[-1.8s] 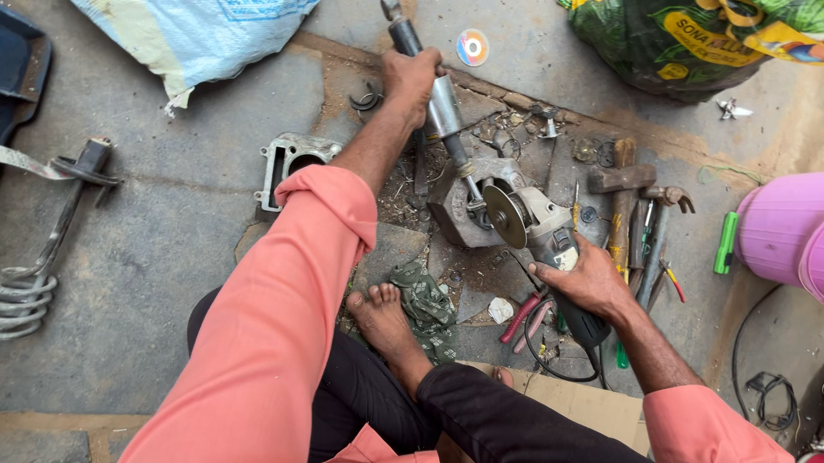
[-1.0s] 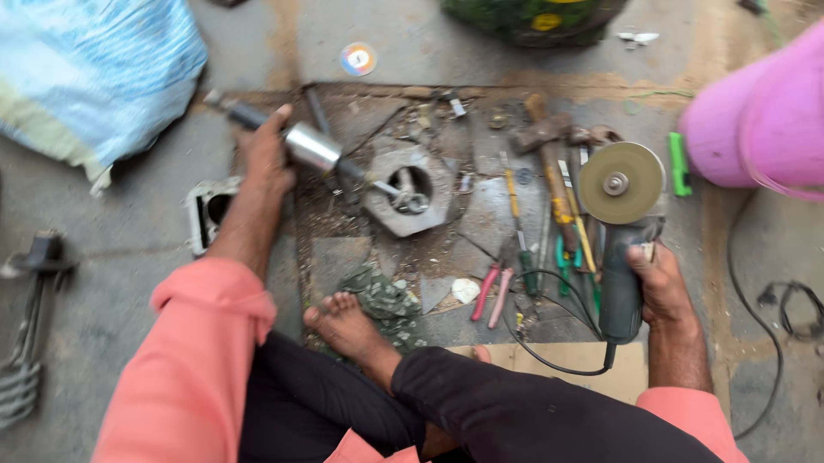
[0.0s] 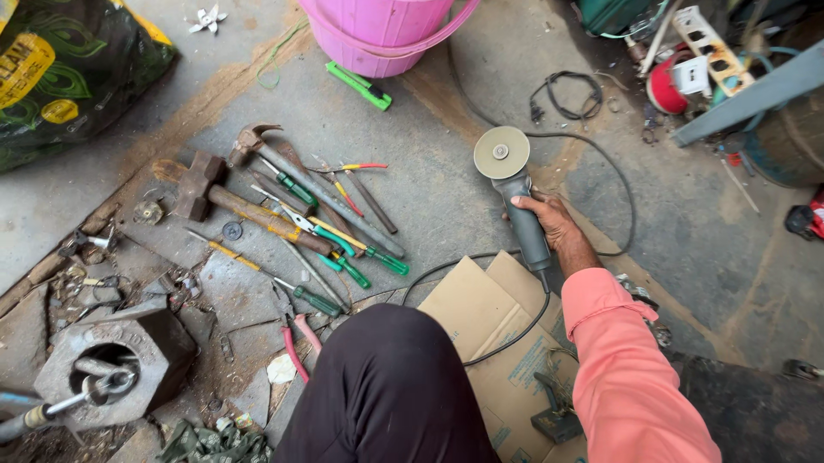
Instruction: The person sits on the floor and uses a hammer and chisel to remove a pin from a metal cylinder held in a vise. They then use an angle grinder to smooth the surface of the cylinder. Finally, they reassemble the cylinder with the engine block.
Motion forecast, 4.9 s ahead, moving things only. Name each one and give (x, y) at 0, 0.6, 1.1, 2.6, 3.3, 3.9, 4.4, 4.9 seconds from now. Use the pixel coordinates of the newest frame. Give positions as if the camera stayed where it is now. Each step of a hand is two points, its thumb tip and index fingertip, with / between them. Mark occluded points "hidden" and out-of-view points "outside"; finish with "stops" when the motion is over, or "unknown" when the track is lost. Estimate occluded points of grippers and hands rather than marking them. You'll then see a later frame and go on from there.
angle grinder: (518, 199) (521, 176) (507, 177) stops
black and silver shock absorber cylinder: (10, 428) outside outside outside outside outside outside outside
left hand: (263, 399)/(261, 394) outside outside outside outside outside outside outside
right hand: (515, 199)/(511, 197) (517, 182)/(519, 175) (391, 200)/(394, 182) (24, 451)/outside outside outside outside outside

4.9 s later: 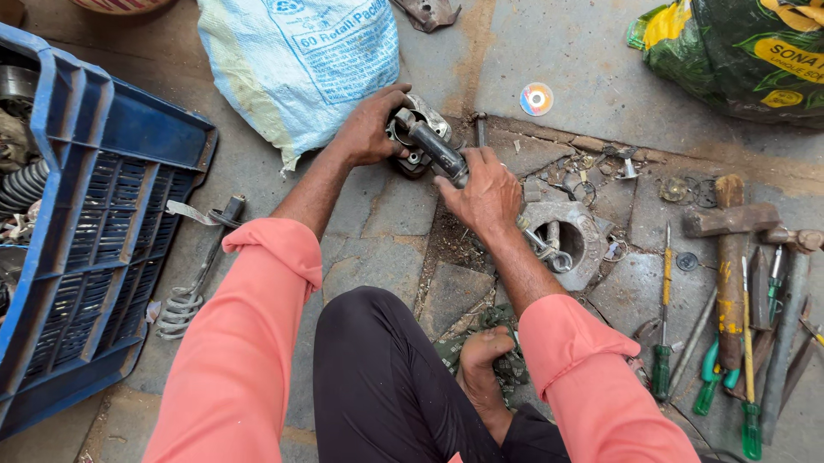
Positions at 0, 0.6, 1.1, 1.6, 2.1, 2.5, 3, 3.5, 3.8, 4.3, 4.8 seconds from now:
black and silver shock absorber cylinder: (474, 183) (485, 186) (494, 191) (494, 191) (498, 192) (484, 187) (483, 178) (487, 193) stops
steel chisel: (480, 130) hidden hidden (515, 129) (571, 151) (590, 219) (621, 232) (634, 236) (632, 235) (633, 233) (647, 249)
wooden-handled sledge hammer: (730, 257) (730, 257) (730, 257) (730, 257) (730, 257) (730, 257) (730, 257) (730, 257) (730, 257) (730, 257) (744, 246)
left hand: (403, 153)/(405, 104) (491, 134)/(480, 105) (494, 121)/(482, 116) (520, 109)/(505, 99) (579, 144)/(568, 127) (624, 234)/(606, 213) (651, 253)/(637, 219) (666, 259)/(652, 225) (665, 257)/(651, 224) (668, 255)/(655, 223) (671, 264)/(657, 242)
right hand: (438, 182)/(464, 156) (621, 212)/(637, 200) (702, 375)/(714, 358) (663, 356)/(676, 339) (576, 281)/(600, 257) (572, 282)/(594, 258) (574, 281)/(600, 251) (755, 327)/(766, 317) (817, 345)/outside outside (748, 306)/(792, 301)

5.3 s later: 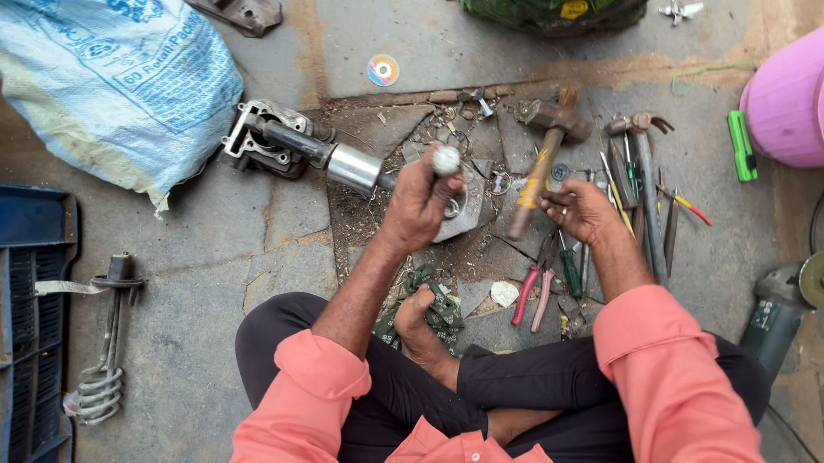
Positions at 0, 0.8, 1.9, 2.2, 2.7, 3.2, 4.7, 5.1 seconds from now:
black and silver shock absorber cylinder: (350, 167) (350, 167) (350, 167) (350, 167) (350, 167) (350, 167) (350, 167) (341, 189)
steel chisel: (445, 167) (451, 176) (464, 172) (464, 175) (478, 188) (468, 195) (422, 193) (399, 197)
wooden-handled sledge hammer: (543, 157) (549, 157) (646, 441) (514, 238) (670, 374) (700, 275) (484, 317) (484, 317)
left hand: (464, 168)/(463, 162) (475, 182)/(462, 179) (475, 168)/(476, 171) (469, 173)/(469, 176) (490, 179)/(486, 176) (485, 183)/(481, 187) (448, 195)/(435, 182) (318, 179)/(288, 193)
right hand: (560, 178)/(558, 178) (539, 163)/(542, 167) (681, 317)/(630, 264) (562, 256)/(560, 254) (653, 256)/(622, 247) (734, 257)/(679, 243) (412, 237)/(425, 188) (398, 198)/(388, 172)

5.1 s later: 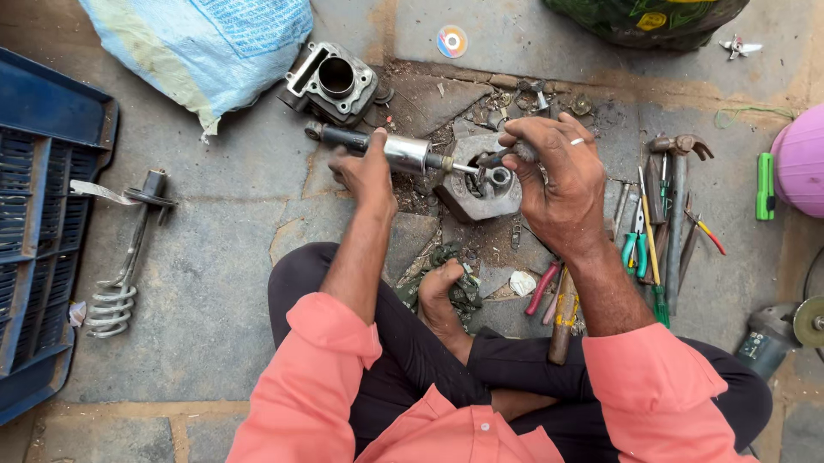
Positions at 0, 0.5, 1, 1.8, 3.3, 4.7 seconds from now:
black and silver shock absorber cylinder: (402, 153) (409, 136) (407, 123) (407, 131) (414, 123) (408, 122)
steel chisel: (512, 154) (518, 163) (523, 167) (518, 161) (522, 158) (503, 127)
left hand: (390, 135)/(353, 145) (387, 113)/(378, 126) (391, 89)/(375, 102) (382, 84)/(375, 92) (394, 88)/(378, 86) (391, 90)/(377, 93)
right hand: (507, 157)/(514, 126) (529, 161)/(536, 132) (531, 163)/(551, 130) (527, 157)/(549, 125) (536, 153)/(561, 125) (500, 126)/(527, 82)

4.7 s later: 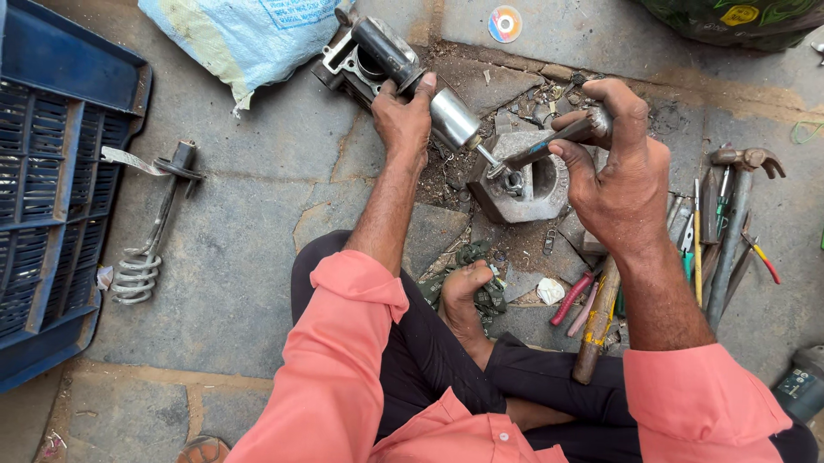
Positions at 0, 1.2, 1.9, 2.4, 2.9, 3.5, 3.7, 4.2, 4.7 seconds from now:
steel chisel: (556, 140) (562, 139) (565, 153) (561, 152) (580, 132) (596, 142) (603, 183) (596, 187) (600, 179)
wooden-handled sledge hammer: (603, 302) (603, 302) (603, 302) (603, 302) (603, 302) (616, 279) (615, 280) (611, 277) (568, 296)
left hand: (431, 77)/(415, 78) (427, 76)/(358, 54) (429, 67)/(356, 48) (427, 67)/(352, 58) (611, 149)/(612, 94) (628, 158)/(616, 146) (651, 192)/(637, 176) (651, 210)/(641, 185) (665, 206)/(654, 177)
right hand: (552, 137)/(593, 92) (559, 134)/(604, 88) (558, 154)/(608, 109) (554, 150)/(592, 102) (576, 134)/(630, 78) (586, 282)/(626, 288) (591, 283)/(597, 287) (592, 274)/(597, 276) (561, 244)/(585, 225)

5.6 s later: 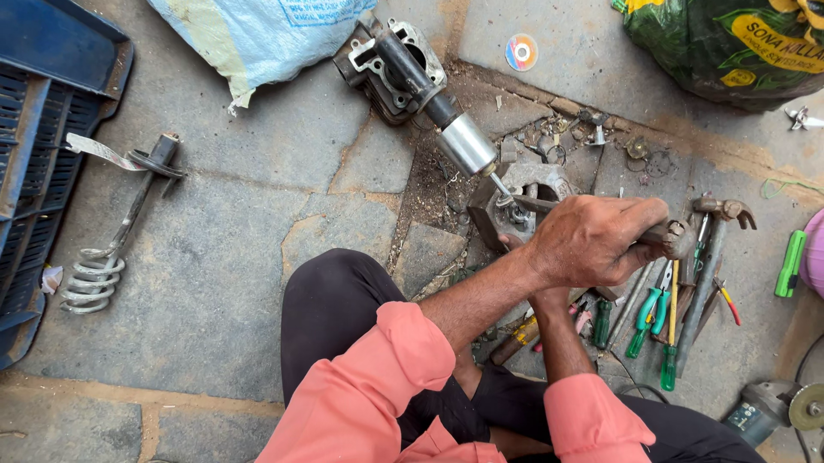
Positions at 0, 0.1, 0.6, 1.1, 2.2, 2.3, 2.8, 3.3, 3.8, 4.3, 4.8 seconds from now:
steel chisel: (599, 223) (598, 224) (590, 244) (583, 239) (582, 229) (580, 226) (580, 221) (592, 219) (615, 207) (600, 209) (579, 199)
wooden-handled sledge hammer: (534, 324) (534, 324) (534, 324) (534, 324) (534, 324) (534, 324) (534, 324) (589, 314) (597, 316) (636, 328) outside
left hand: (659, 256)/(652, 226) (656, 261)/(651, 231) (626, 262)/(634, 252) (620, 264)/(627, 249) (615, 266)/(631, 239) (618, 264)/(631, 237) (624, 242)/(628, 223) (633, 225)/(626, 203) (659, 228)/(607, 218) (652, 213)/(620, 219) (618, 194)/(619, 192)
right hand: (505, 244)/(533, 240) (526, 258)/(559, 251) (557, 276)/(578, 271) (578, 138)/(586, 104) (486, 176)/(480, 125) (487, 177)/(480, 126) (580, 145)/(610, 106) (556, 312)/(581, 319) (562, 310)/(590, 309) (596, 312)/(597, 309) (715, 361)/(710, 343)

